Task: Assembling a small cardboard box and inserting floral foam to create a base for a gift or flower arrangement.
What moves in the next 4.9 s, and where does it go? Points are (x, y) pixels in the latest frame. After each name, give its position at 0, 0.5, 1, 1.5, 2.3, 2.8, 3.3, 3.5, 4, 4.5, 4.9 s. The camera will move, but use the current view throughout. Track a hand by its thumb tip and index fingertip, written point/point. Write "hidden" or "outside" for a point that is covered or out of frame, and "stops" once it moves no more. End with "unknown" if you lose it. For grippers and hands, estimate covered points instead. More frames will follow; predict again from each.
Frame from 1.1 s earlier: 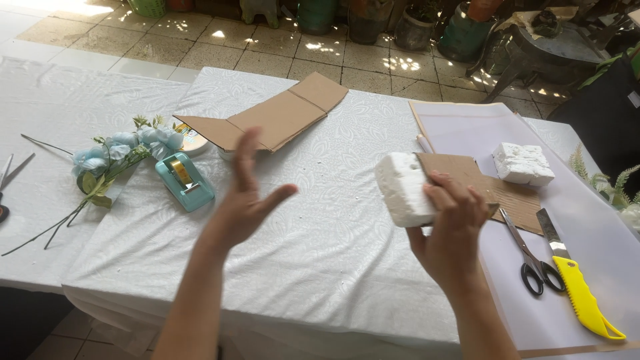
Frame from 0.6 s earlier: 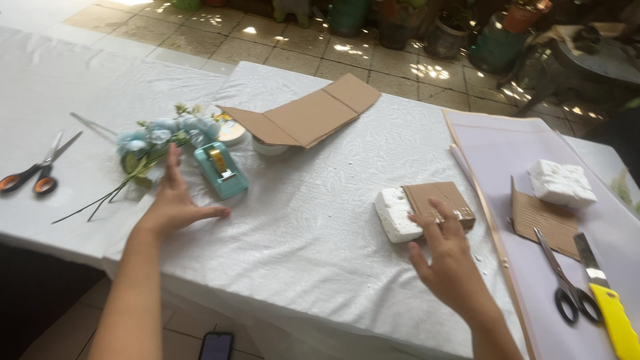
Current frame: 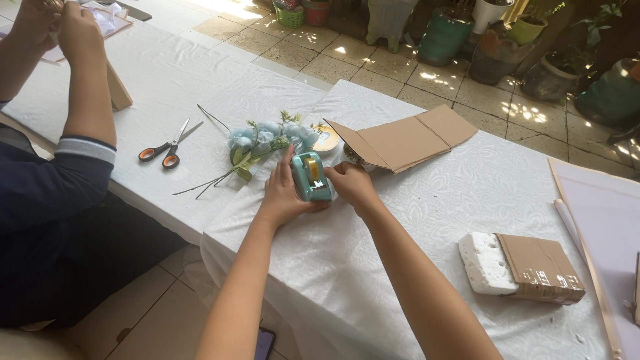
left hand: (330, 208)/(290, 145) (330, 205)/(314, 155) (331, 201)/(309, 158) (329, 202)/(312, 161) (339, 215)/(311, 155) (502, 307)/(514, 232) (496, 295)/(496, 244) (492, 295)/(495, 249) stops
right hand: (321, 169)/(330, 173) (313, 175)/(316, 180) (327, 183)/(331, 197) (326, 190)/(328, 206) (401, 239)/(399, 250) (521, 258)/(524, 277) (509, 246)/(511, 263) (505, 247)/(509, 263) (511, 255)/(512, 262) (506, 256)/(513, 261) (509, 257)/(572, 262)

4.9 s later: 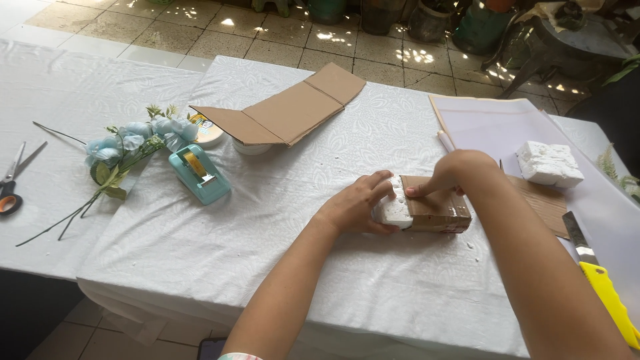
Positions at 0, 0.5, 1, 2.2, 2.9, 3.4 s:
white foam block in cardboard sleeve: (422, 204) (419, 204) (401, 187) (384, 201) (384, 200) (402, 201)
yellow-handled knife: (596, 278) (596, 278) (596, 278) (635, 298) (601, 275) (610, 289)
left hand: (390, 233)/(387, 196) (393, 231)/(401, 195) (388, 195)/(362, 149) (458, 281)/(478, 247) (381, 174)/(338, 155) (409, 202)/(376, 175)
right hand: (400, 196)/(451, 184) (406, 188)/(452, 196) (410, 213)/(396, 166) (616, 309)/(634, 307) (549, 260)/(553, 236) (413, 205)/(422, 190)

